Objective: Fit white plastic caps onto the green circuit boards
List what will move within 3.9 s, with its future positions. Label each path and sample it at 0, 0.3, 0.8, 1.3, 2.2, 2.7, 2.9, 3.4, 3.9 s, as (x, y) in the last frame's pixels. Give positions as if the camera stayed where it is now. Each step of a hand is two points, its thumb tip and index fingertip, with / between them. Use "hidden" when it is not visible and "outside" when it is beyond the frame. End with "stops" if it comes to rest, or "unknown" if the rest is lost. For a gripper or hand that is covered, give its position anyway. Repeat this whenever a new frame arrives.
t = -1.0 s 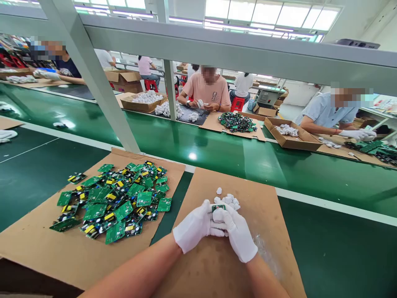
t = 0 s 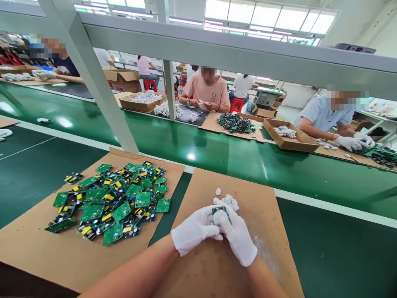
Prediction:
green circuit board: (220, 211) (218, 211) (218, 209) (216, 208) (211, 183) (200, 169) (197, 165) stops
white plastic cap: (220, 218) hidden hidden hidden hidden hidden (197, 162) stops
left hand: (228, 235)/(232, 216) (228, 230)/(230, 217) (221, 211)/(219, 220) (222, 210)/(224, 216) (213, 182)/(207, 174) (211, 161)/(207, 155) (198, 171)/(200, 165) (162, 186)/(163, 184) (191, 188)/(197, 187)

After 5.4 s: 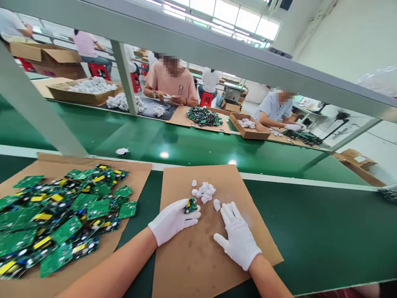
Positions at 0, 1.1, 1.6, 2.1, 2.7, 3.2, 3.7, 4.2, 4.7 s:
green circuit board: (190, 206) (193, 210) (200, 212) (197, 212) (196, 209) (196, 211) (194, 208) (189, 206) (189, 201)
white plastic cap: (216, 204) (216, 204) (216, 204) (216, 204) (216, 204) (216, 204) (216, 204) (196, 206) (196, 205)
left hand: (189, 199)/(194, 203) (195, 208)/(198, 205) (195, 208)/(202, 208) (195, 206)/(203, 208) (195, 203)/(202, 203) (194, 205)/(202, 206) (192, 204)/(200, 198) (189, 203)/(194, 200) (190, 202)/(193, 193)
right hand: (221, 228)/(224, 204) (220, 213)/(219, 199) (222, 213)/(226, 195) (245, 205)/(241, 198) (252, 265)/(253, 245) (232, 206)/(232, 196) (213, 192)/(208, 193) (196, 206)/(194, 201) (196, 208)/(197, 203)

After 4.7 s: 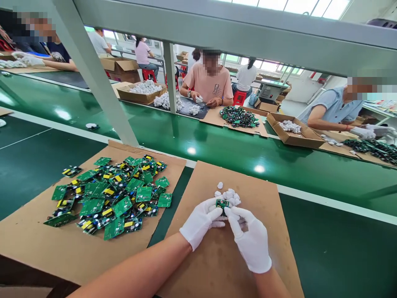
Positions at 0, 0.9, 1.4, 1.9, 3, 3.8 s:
green circuit board: (222, 205) (221, 208) (223, 210) (228, 214) (225, 218) (224, 211)
left hand: (224, 207)/(227, 198) (229, 212)/(232, 208) (229, 212)/(231, 212) (230, 214)/(238, 213) (227, 218)/(234, 213) (228, 214)/(235, 214)
right hand: (230, 215)/(230, 210) (229, 215)/(223, 210) (224, 220)/(224, 199) (225, 216)/(224, 203) (228, 216)/(227, 197) (228, 216)/(225, 202)

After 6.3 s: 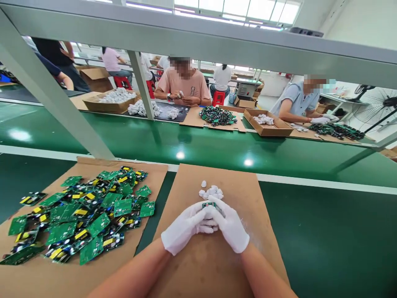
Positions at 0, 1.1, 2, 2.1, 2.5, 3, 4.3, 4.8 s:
green circuit board: (209, 205) hidden (152, 162) stops
green circuit board: hidden hidden (142, 214) (146, 209) (190, 192) (200, 203) (202, 206) (201, 212)
left hand: (213, 209)/(219, 206) (196, 157)/(192, 154) (149, 219)/(155, 203) (158, 212)/(162, 195) (188, 184)/(200, 185) (209, 203)/(213, 197) (214, 209)/(219, 201) (217, 212)/(218, 212)
right hand: (211, 207)/(206, 195) (234, 194)/(231, 209) (215, 212)/(212, 214) (217, 209)/(213, 213) (222, 203)/(215, 207) (224, 204)/(218, 204) (215, 211)/(210, 199) (209, 217)/(205, 212)

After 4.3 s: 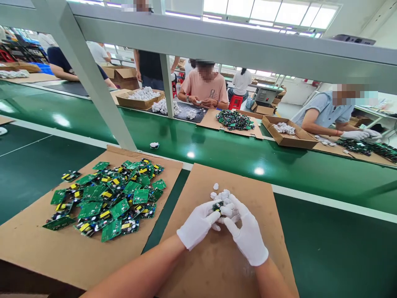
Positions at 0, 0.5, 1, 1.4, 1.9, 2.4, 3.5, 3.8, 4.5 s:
green circuit board: (218, 208) (212, 214) (200, 222) (208, 223) (221, 212) (220, 214) (228, 222) (227, 221) (224, 210)
white plastic cap: (225, 211) hidden hidden hidden (219, 217) (219, 218) hidden hidden hidden
left hand: (227, 212)/(232, 206) (230, 216)/(230, 217) (228, 216)/(231, 218) (225, 214)/(232, 214) (222, 207)/(225, 215) (228, 215)/(229, 217) (224, 214)/(225, 215) (226, 217)/(224, 218) (227, 210)/(232, 211)
right hand: (226, 215)/(223, 202) (220, 221)/(216, 215) (222, 222)/(219, 211) (222, 216)/(223, 199) (219, 220)/(221, 197) (227, 217)/(228, 192) (226, 215)/(219, 203) (225, 215)/(219, 204) (229, 210)/(219, 202)

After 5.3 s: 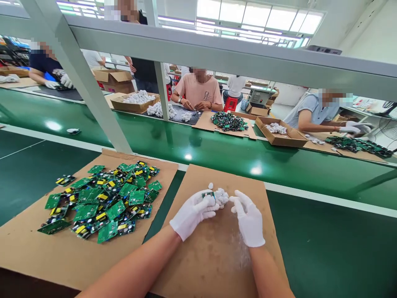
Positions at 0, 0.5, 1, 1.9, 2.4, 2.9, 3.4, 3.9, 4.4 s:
green circuit board: (208, 196) (211, 168) (202, 166) (152, 155) stops
white plastic cap: (210, 201) (205, 174) (202, 162) (153, 153) stops
green circuit board: (155, 186) (155, 186) (155, 186) (180, 170) (204, 199) (206, 205) (211, 205) (212, 204) (212, 211)
left hand: (214, 199)/(216, 196) (213, 167)/(210, 161) (207, 168)/(206, 161) (184, 176)/(184, 174) (203, 196)/(208, 196) (206, 199)/(212, 200) (214, 204)/(220, 198) (214, 211)/(219, 196) (215, 214)/(222, 197)
right hand: (235, 201)/(233, 192) (224, 206)/(221, 201) (232, 199)/(230, 198) (232, 200)/(232, 196) (225, 205)/(224, 201) (226, 208)/(222, 206) (228, 207)/(222, 202) (222, 210)/(223, 205) (219, 212)/(217, 208)

